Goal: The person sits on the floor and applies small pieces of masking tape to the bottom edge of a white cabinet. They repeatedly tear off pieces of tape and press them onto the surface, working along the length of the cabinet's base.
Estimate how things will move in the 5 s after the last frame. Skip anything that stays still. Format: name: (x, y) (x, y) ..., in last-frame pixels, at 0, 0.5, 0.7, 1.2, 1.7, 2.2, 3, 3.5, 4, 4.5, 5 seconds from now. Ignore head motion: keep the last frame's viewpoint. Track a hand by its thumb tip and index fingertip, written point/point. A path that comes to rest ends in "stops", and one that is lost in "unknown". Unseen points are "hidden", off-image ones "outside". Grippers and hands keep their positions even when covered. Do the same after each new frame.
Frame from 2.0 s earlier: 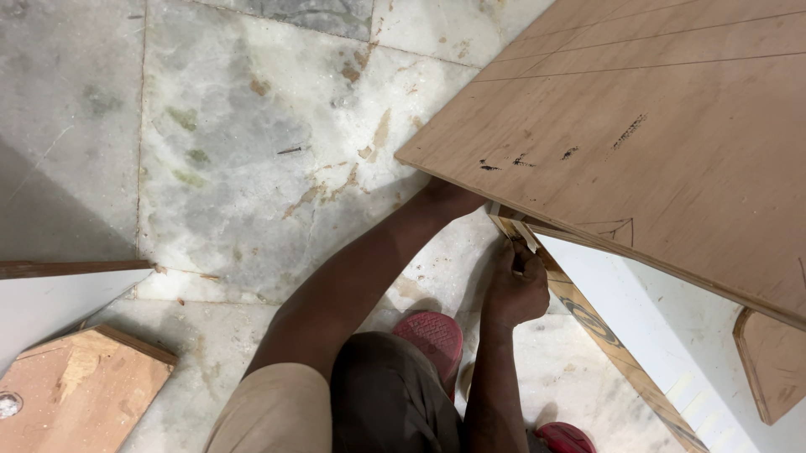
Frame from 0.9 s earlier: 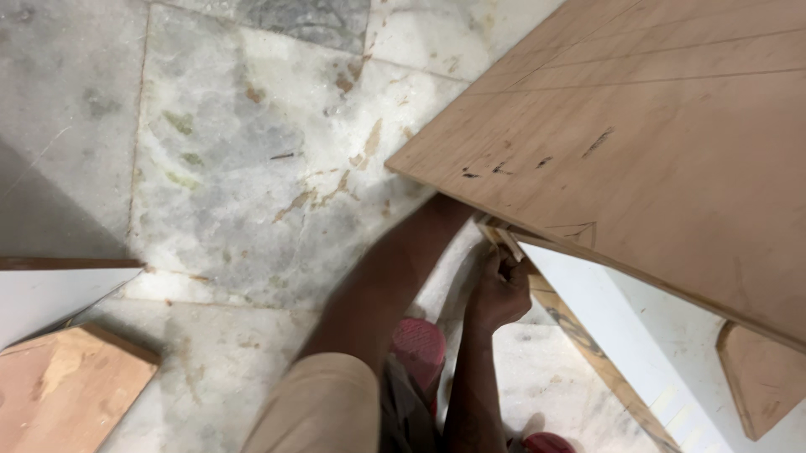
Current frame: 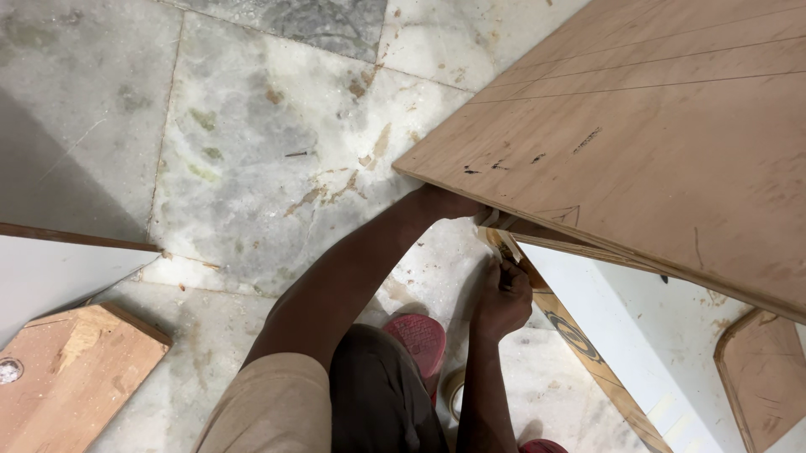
masking tape roll: (457, 398) (457, 398) (457, 398) (457, 398) (457, 398) (457, 398) (457, 398) (457, 398) (474, 408) (491, 418) (483, 413)
left hand: (493, 192)/(502, 174) (505, 184)/(504, 162) (514, 187)/(510, 175) (535, 180)/(528, 163) (514, 185)/(516, 166) (482, 233)/(481, 206) (493, 265)/(490, 204) (490, 262)/(488, 204) (474, 247)/(472, 206) (488, 252)/(482, 217) (516, 285)/(505, 238)
right hand: (494, 261)/(502, 267) (502, 255)/(508, 264) (505, 254)/(508, 265) (505, 254)/(507, 263) (496, 254)/(504, 262) (497, 256)/(504, 262) (529, 330)/(525, 330) (482, 361)/(487, 357) (453, 395)/(466, 378) (508, 410)/(514, 392) (500, 406)/(501, 388)

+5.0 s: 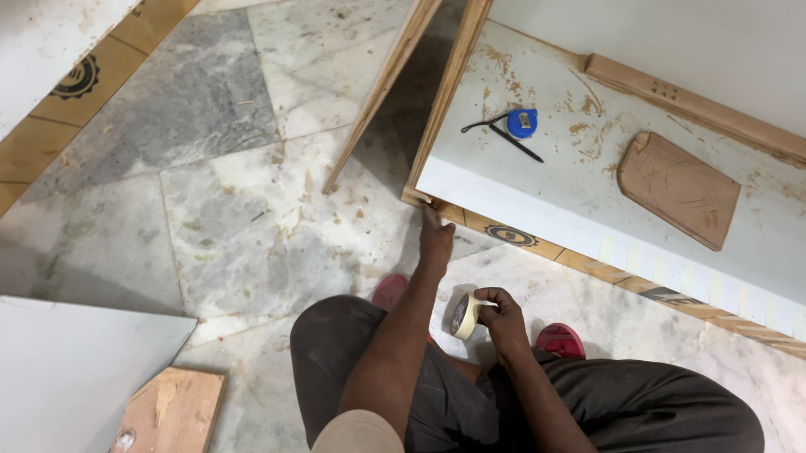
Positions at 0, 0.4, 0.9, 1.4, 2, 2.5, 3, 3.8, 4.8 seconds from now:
masking tape roll: (465, 316) (461, 320) (474, 302) (524, 313) (526, 327) (509, 310) (568, 316) (540, 318) (528, 318)
left hand: (450, 225)/(424, 201) (436, 220)/(401, 195) (440, 219)/(438, 225) (521, 340)/(516, 315) (526, 348)/(514, 325) (513, 316)/(509, 281) (564, 293)/(560, 250) (572, 282)/(574, 240) (484, 208)/(437, 173)
right hand: (480, 308)/(476, 295) (476, 311)/(472, 298) (494, 296)/(497, 278) (532, 332)/(570, 284) (547, 329)/(550, 328) (531, 325)/(567, 298) (570, 319)/(577, 310) (546, 318)/(548, 308) (537, 317)/(536, 307)

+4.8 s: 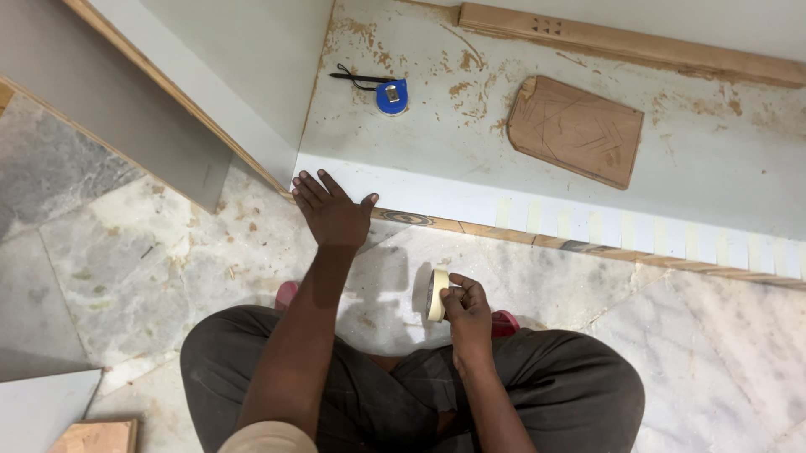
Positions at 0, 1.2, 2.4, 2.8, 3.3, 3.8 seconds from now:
masking tape roll: (437, 293) (444, 285) (453, 271) (439, 259) (440, 256) (449, 262)
left hand: (375, 191)/(317, 169) (420, 189)/(408, 198) (397, 341)/(406, 345) (428, 237)/(426, 221) (445, 225)/(440, 226) (460, 204)/(458, 198)
right hand: (445, 290)/(448, 278) (445, 288)/(461, 273) (456, 278)/(469, 263) (442, 271)/(444, 256) (449, 265)/(448, 254) (456, 252)/(458, 255)

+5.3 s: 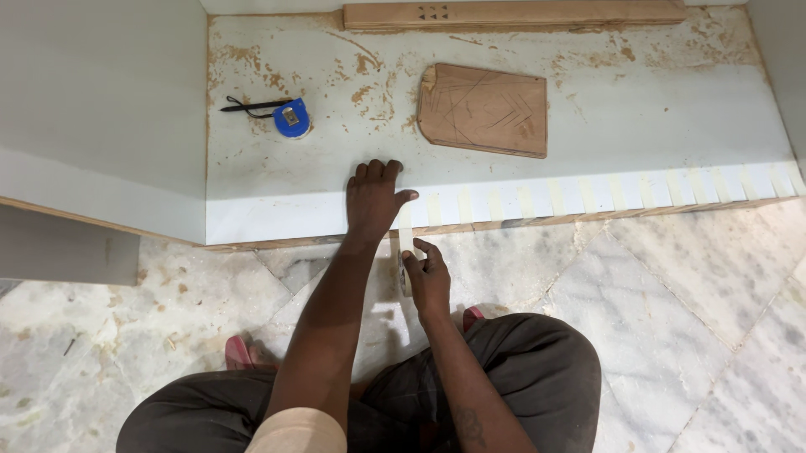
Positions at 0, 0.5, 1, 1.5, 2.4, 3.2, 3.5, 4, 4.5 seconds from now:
masking tape roll: (405, 271) (403, 285) (402, 271) (392, 267) (378, 269) (382, 271) (380, 272) (383, 275) (379, 285)
left hand: (414, 196)/(395, 170) (415, 238)/(395, 180) (408, 237)/(394, 179) (409, 235)/(395, 181) (380, 263)/(372, 256) (380, 201)/(374, 199) (380, 201)/(375, 198) (384, 204)/(363, 150) (391, 213)/(360, 159)
right hand: (405, 254)/(414, 245) (410, 253)/(405, 262) (405, 239)/(401, 254) (402, 240)/(398, 245) (368, 280)/(376, 244) (378, 253)/(391, 242) (375, 254)/(382, 243) (379, 257)/(387, 244) (383, 259)/(375, 262)

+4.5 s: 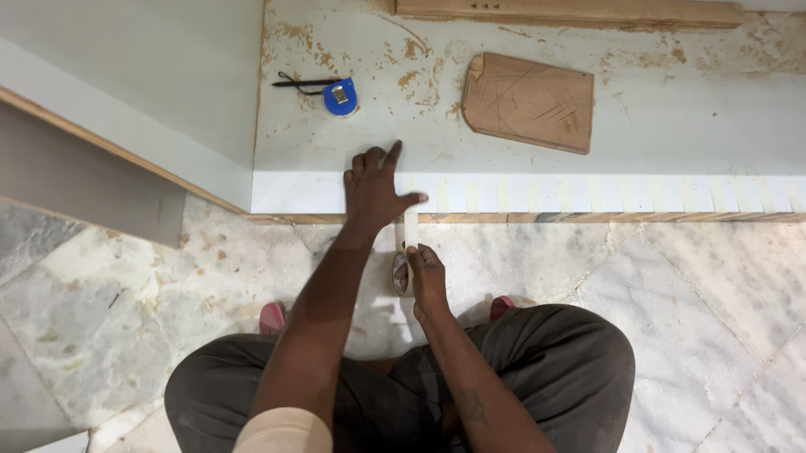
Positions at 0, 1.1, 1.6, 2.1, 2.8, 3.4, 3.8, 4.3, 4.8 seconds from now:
masking tape roll: (404, 272) (402, 260) (398, 274) (402, 243) (393, 253) (391, 258) (389, 256) (388, 257) (386, 265)
left hand: (421, 202)/(395, 147) (409, 227)/(402, 175) (405, 214)/(409, 166) (409, 223)/(398, 209) (393, 236)/(383, 236) (385, 197)/(382, 196) (385, 189)/(385, 188) (388, 189)/(382, 174) (404, 196)/(384, 159)
right hand: (410, 247)/(401, 249) (410, 233)/(402, 237) (403, 248)/(398, 254) (401, 245)/(401, 224) (391, 247)/(400, 217) (389, 239)/(396, 229) (388, 236)/(395, 225) (386, 237)/(390, 226) (392, 240)/(386, 242)

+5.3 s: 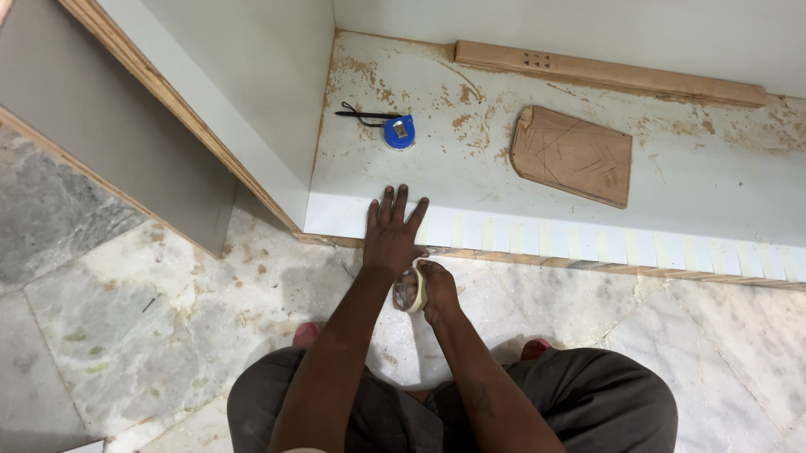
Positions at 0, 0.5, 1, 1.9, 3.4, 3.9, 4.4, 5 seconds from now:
masking tape roll: (411, 286) (406, 284) (404, 280) (393, 295) (391, 292) (390, 304) (390, 290) (363, 314)
left hand: (425, 255)/(424, 197) (423, 255)/(423, 203) (417, 251)/(420, 205) (411, 273)/(398, 250) (408, 214)/(403, 199) (416, 233)/(401, 178) (404, 251)/(401, 190) (404, 250)/(404, 196)
right hand: (422, 262)/(415, 266) (419, 260)/(415, 259) (413, 254)/(416, 259) (396, 281)/(404, 255) (395, 270)/(390, 269) (397, 272)/(384, 276) (397, 257)/(393, 263) (360, 279)/(352, 278)

